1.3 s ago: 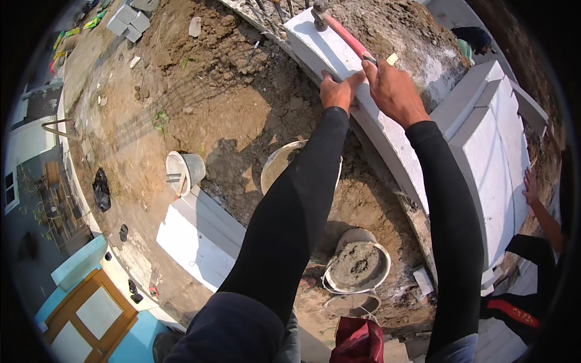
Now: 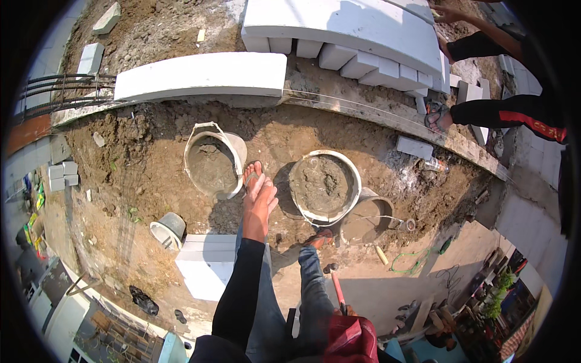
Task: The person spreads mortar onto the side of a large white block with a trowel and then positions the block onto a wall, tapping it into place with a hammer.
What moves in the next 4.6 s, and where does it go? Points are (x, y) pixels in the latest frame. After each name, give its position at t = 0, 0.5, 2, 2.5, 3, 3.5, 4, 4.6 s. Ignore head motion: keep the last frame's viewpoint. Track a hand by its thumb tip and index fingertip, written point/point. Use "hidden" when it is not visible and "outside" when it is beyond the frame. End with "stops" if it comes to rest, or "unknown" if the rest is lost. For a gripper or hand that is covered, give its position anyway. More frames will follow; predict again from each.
red-handled hammer: (339, 290) (335, 294) (211, 60) (211, 60) (211, 60) (211, 60) (211, 60) (203, 57)
left hand: (267, 186)/(264, 178) (280, 273)/(261, 255) (284, 260)/(268, 251) (307, 298)/(297, 286) (298, 314)/(288, 308) (298, 304)/(275, 293) (253, 197)/(245, 191) (231, 86)/(218, 98)
right hand: (334, 310)/(343, 311) (335, 314)/(341, 307) (314, 269)/(322, 253) (361, 317)/(363, 309) (360, 301)/(355, 290) (377, 259)/(381, 239) (248, 85)/(254, 72) (237, 64)/(248, 52)

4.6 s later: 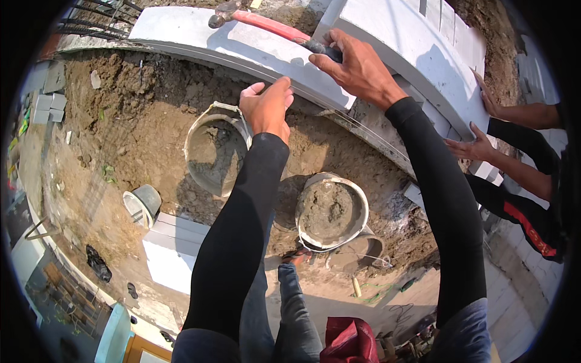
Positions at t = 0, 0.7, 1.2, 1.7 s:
red-handled hammer: (275, 28) (388, 110) (375, 110) (369, 108)
left hand: (287, 78)/(262, 83) (305, 67)/(274, 26) unknown
right hand: (315, 57)/(330, 49) (395, 154)/(396, 155) (384, 154)/(390, 153) (380, 151)/(385, 151)

